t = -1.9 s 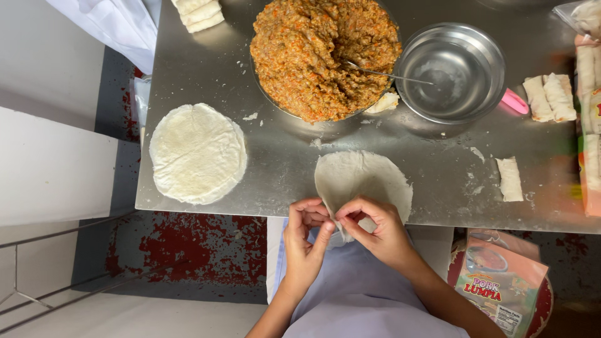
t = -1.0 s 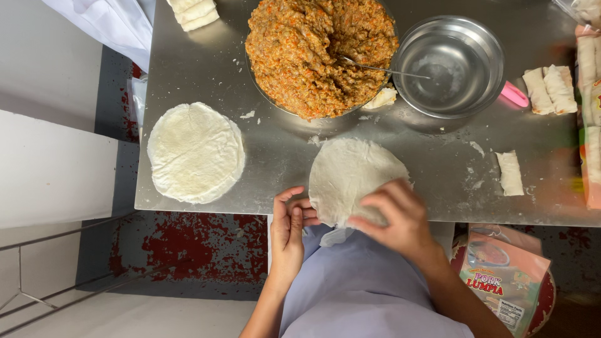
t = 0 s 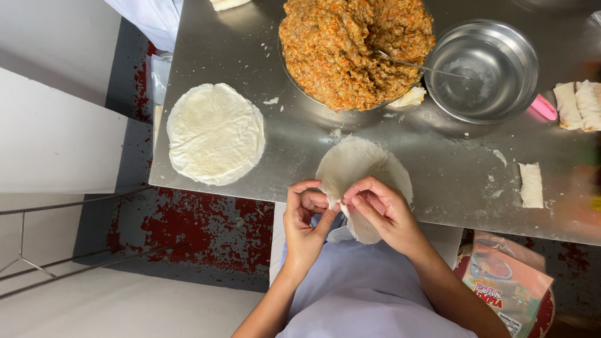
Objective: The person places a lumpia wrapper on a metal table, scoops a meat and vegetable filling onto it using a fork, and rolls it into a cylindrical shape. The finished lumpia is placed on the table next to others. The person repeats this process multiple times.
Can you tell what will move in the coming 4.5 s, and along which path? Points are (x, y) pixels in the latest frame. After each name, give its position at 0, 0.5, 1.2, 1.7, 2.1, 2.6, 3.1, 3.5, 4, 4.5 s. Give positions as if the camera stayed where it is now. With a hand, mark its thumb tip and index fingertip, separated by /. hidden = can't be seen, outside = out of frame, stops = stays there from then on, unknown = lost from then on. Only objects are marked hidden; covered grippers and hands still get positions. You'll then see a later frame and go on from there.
thin round lumpia wrapper: (364, 178) (360, 178) (361, 178) (360, 176) (362, 180) (365, 213) (363, 201) (366, 181) stops
left hand: (340, 206)/(320, 182) (340, 212)/(312, 183) (331, 217)/(309, 186) (331, 212)/(307, 189) (335, 213)/(309, 189) (340, 206)/(324, 188) (341, 205)/(330, 188) (340, 201)/(331, 188) (343, 202)/(333, 191) (334, 199)/(332, 197)
right hand: (354, 201)/(349, 197) (348, 211)/(348, 194) (344, 215)/(343, 208) (338, 206)/(337, 203) (333, 218)/(336, 212) (345, 187)/(351, 181) (347, 185)/(344, 177) (341, 193)/(342, 188) (345, 193)/(350, 185) (345, 197)/(351, 191)

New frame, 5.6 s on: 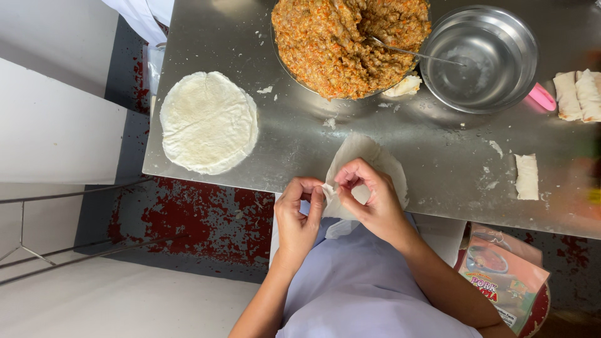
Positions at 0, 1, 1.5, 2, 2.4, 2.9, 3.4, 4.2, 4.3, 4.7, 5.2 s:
thin round lumpia wrapper: (366, 173) (385, 165) (391, 162) (396, 165) (395, 165) (407, 167) (394, 180) (399, 182) (395, 183) (387, 198) (384, 197)
left hand: (321, 186)/(321, 186) (357, 194)/(330, 152) (337, 188)/(313, 149) (342, 196)/(325, 158) (342, 185)/(336, 159) (349, 188)/(351, 182) (348, 176)/(348, 165) (357, 179)/(350, 171) (353, 173)/(349, 169) (349, 180)/(343, 180) (345, 174)/(354, 160)
right hand: (336, 188)/(341, 182) (351, 190)/(356, 181) (362, 184)/(360, 181) (364, 187)/(366, 185) (366, 187)/(363, 183) (375, 177)/(372, 172) (383, 171)/(384, 168) (369, 180)/(370, 171) (379, 171)/(382, 166) (375, 168)/(382, 158) (387, 171)/(385, 158)

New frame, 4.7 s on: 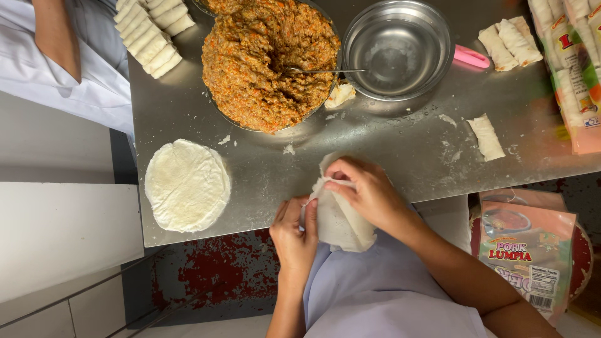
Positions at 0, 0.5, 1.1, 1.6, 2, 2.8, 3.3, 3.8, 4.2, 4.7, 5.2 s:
thin round lumpia wrapper: (351, 207) (349, 207) (350, 205) (353, 209) (354, 214) (367, 194) (397, 167) (382, 210) (354, 176) (348, 169) (343, 172)
thin round lumpia wrapper: (330, 222) (326, 217) (326, 213) (330, 207) (329, 217) (324, 199) (288, 196) (248, 197) stops
left hand: (313, 201)/(310, 202) (309, 196)/(311, 181) (317, 186)/(310, 185) (316, 185)/(314, 187) (329, 183)/(316, 170) (308, 173)/(305, 175) (248, 176)/(250, 181) (346, 218)/(322, 174) (319, 162)/(315, 153) (356, 217)/(349, 200) (344, 216)/(336, 191)
right hand: (328, 185)/(330, 173) (342, 182)/(335, 172) (332, 183)/(330, 175) (334, 177)/(339, 167) (340, 177)/(340, 173) (354, 158)/(362, 153) (410, 131)/(419, 128) (371, 195)/(367, 187) (379, 156)/(372, 121) (374, 149)/(372, 125) (360, 162)/(353, 145)

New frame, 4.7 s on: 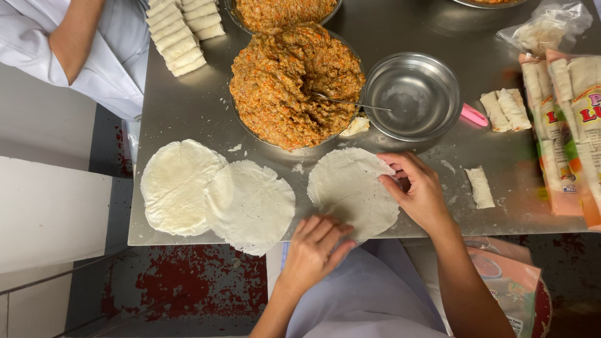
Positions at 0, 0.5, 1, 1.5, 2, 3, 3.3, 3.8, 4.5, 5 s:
thin round lumpia wrapper: (353, 193) (349, 196) (344, 207) (346, 194) (346, 199) (351, 201) stops
metal fork: (350, 102) (350, 102) (350, 102) (350, 102) (350, 102) (350, 102) (350, 102) (350, 102) (356, 62) (353, 96)
left hand: (355, 241)/(350, 224) (346, 239)/(340, 213) (332, 215)/(335, 208) (325, 233)/(334, 219) (340, 250)/(332, 223) (321, 204)/(319, 183) (323, 204)/(319, 181) (322, 206)/(319, 183) (325, 210)/(319, 186) (326, 211)/(319, 187)
right hand: (380, 178)/(381, 156) (367, 189)/(362, 171) (370, 197)/(360, 176) (391, 202)/(370, 198) (396, 178)/(397, 163) (376, 167)/(372, 149) (376, 145)/(382, 121) (364, 181)/(365, 153) (389, 70)/(387, 65) (361, 97)/(375, 93)

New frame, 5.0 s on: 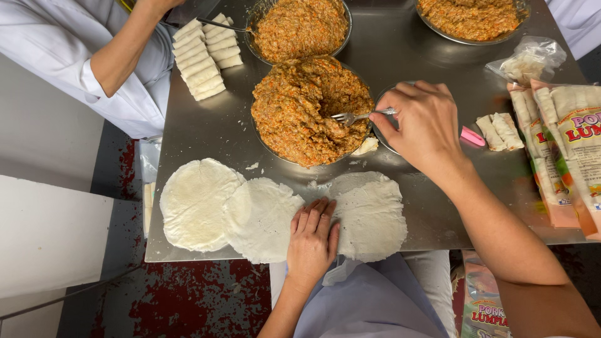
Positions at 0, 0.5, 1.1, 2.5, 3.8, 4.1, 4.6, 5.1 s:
metal fork: (368, 115) (363, 116) (379, 126) (397, 216) (401, 225) (398, 231) (394, 224) (393, 229)
portion of meat and vegetable filling: hidden hidden (338, 130) (357, 222) (365, 232) (363, 223) (362, 224) (363, 233)
left hand: (338, 223)/(332, 200) (336, 222)/(332, 199) (337, 222)/(331, 198) (349, 259)/(358, 249) (351, 257)/(352, 250) stops
right hand: (374, 116)/(387, 112) (365, 117)/(376, 114) (384, 127)/(399, 125) (415, 219)/(428, 218) (423, 231)/(434, 231) (403, 236)/(414, 233) (404, 227)/(414, 225) (397, 231)/(407, 227)

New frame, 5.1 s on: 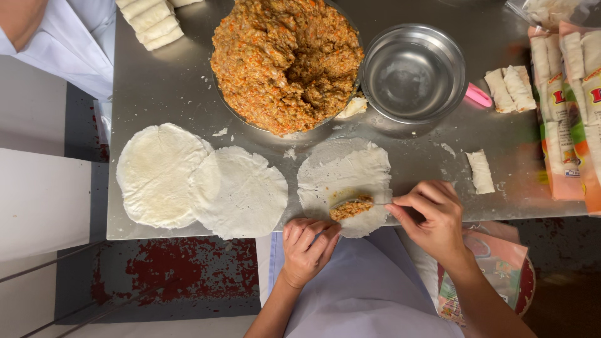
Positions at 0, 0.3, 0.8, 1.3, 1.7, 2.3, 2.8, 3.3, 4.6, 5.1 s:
metal fork: (383, 205) (400, 209) (387, 196) (383, 209) (391, 189) (386, 195) (369, 101) (350, 84) stops
left hand: (339, 233)/(338, 227) (338, 232)/(337, 227) (334, 232)/(337, 226) (335, 231)/(338, 226) (335, 231)/(338, 225) (338, 228)/(337, 223) (341, 221)/(335, 219) (331, 190)/(324, 184) (340, 211)/(334, 198) (337, 217)/(322, 188)
right hand: (388, 206)/(398, 203) (410, 213)/(420, 211) (395, 202)/(404, 200) (400, 212)/(411, 210) (398, 192)/(410, 190) (400, 202)/(404, 188) (390, 111)/(391, 105) (353, 180)/(347, 165) (347, 212)/(350, 199) (350, 204)/(349, 179)

